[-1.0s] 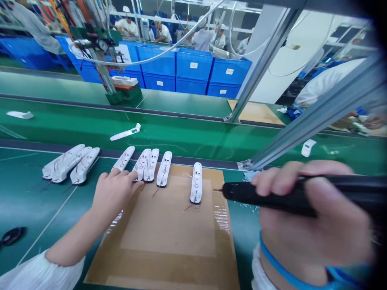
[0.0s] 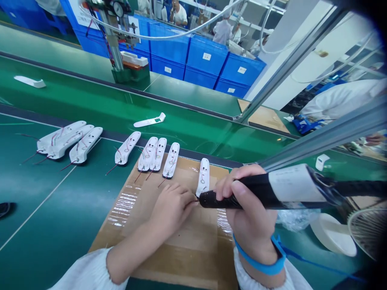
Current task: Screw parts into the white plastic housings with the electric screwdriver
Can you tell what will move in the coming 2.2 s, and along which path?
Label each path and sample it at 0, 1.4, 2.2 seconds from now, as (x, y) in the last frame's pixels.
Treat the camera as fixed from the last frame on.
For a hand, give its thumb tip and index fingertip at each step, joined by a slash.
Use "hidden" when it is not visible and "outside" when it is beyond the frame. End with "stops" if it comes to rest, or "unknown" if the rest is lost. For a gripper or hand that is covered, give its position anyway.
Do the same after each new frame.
black electric screwdriver: (266, 191) (293, 189) (312, 200)
left hand: (192, 199)/(194, 205) (194, 204)/(197, 209) (200, 197)/(195, 178)
right hand: (230, 180)/(235, 180) (273, 175)/(268, 177) (300, 184)/(302, 182)

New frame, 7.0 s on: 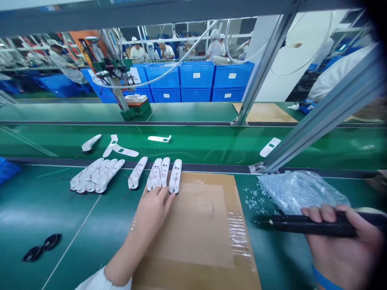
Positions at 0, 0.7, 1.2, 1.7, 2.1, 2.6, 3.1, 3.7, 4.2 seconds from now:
black electric screwdriver: (323, 225) (299, 213) (244, 203) (238, 195) (239, 190) (348, 230) (346, 225) (262, 212) (251, 214)
white plastic housing with wires: (175, 176) (212, 189) (209, 187) (210, 187) (210, 187) (210, 187) (210, 188) (203, 187) (203, 187)
left hand: (169, 192)/(169, 195) (207, 211)/(210, 214) (207, 212)/(206, 209) (207, 213)/(207, 208) (207, 213)/(206, 209) (205, 208)/(201, 206) (207, 207)/(203, 210) (214, 215)/(212, 220) (214, 217)/(209, 222)
right hand: (341, 211)/(342, 216) (264, 196)/(267, 198) (220, 191)/(227, 194) (213, 187)/(220, 190) (214, 184)/(223, 188) (307, 204)/(306, 200) (323, 204)/(326, 210) (246, 204)/(242, 204) (234, 206)/(233, 205)

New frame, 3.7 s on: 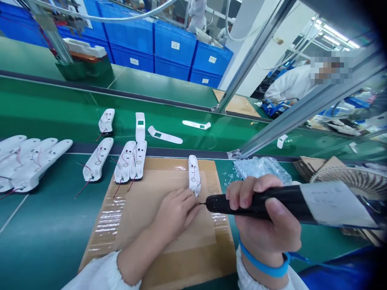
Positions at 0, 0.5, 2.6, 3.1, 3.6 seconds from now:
black electric screwdriver: (287, 204) (278, 208) hidden hidden hidden
white plastic housing with wires: (194, 176) (194, 176) (45, 149) (50, 163) (66, 164)
white plastic housing with wires: (106, 121) (106, 121) (106, 121) (106, 121) (190, 126)
left hand: (201, 201)/(197, 206) (200, 202)/(194, 208) (72, 184)/(77, 172) (70, 164)/(68, 157) (185, 131)/(182, 129)
right hand: (268, 197)/(256, 194) (258, 200)/(247, 197) unknown

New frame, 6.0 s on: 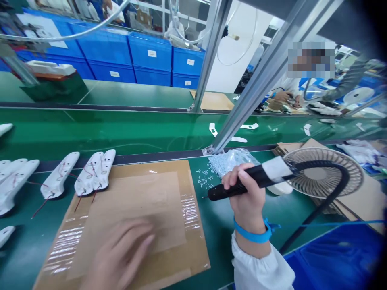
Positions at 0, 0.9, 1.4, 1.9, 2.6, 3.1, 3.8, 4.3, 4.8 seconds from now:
black electric screwdriver: (251, 180) (244, 183) hidden hidden (187, 188) (173, 182) (173, 173) (248, 178) (226, 184)
white plastic housing with wires: (5, 130) (5, 130) (5, 130) (48, 130) (161, 177) (162, 176) (165, 175) (162, 176) (162, 176)
left hand: (161, 230)/(167, 222) (192, 206)/(194, 211) (55, 151)/(55, 153) (59, 142)/(53, 143) (162, 199)/(161, 204) (165, 200)/(163, 205) (164, 200)/(163, 205) (160, 195)/(160, 199) (164, 199)/(166, 198)
right hand: (238, 170)/(239, 174) (241, 178)/(235, 179) unknown

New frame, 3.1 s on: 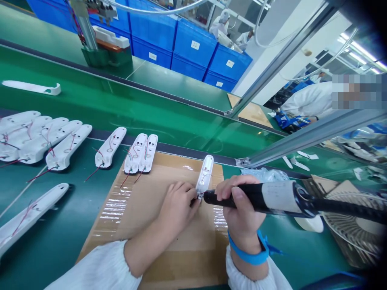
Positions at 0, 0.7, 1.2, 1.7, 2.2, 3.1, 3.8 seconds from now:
black electric screwdriver: (260, 197) (251, 185) (314, 211) (324, 218) (313, 221) (260, 205) (245, 195)
left hand: (196, 199)/(195, 203) (195, 199)/(194, 203) (197, 193)/(193, 197) (204, 200)/(204, 198) (206, 202)/(205, 205) (192, 196)/(198, 178) (194, 197)/(198, 183)
right hand: (230, 184)/(234, 188) (226, 179)/(231, 180) (303, 192)/(306, 196) (305, 204)/(303, 201) (285, 205)/(281, 200) (225, 190)/(230, 191) (215, 182)/(220, 184)

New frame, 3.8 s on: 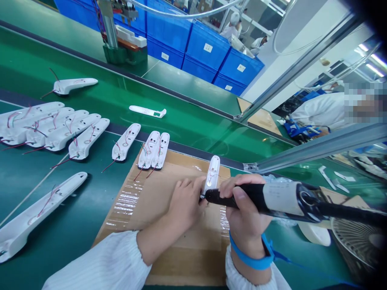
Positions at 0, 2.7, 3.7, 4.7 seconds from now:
black electric screwdriver: (263, 198) outside (339, 219) (343, 229)
white plastic housing with wires: (212, 176) (127, 139) stops
white plastic housing with wires: (74, 85) (218, 146) (236, 181) (220, 182)
left hand: (201, 197)/(206, 183) (194, 167)/(183, 167) (217, 206)/(211, 203) (200, 198)/(206, 182)
right hand: (232, 183)/(237, 186) outside (318, 201)/(312, 204) (294, 204)/(296, 205)

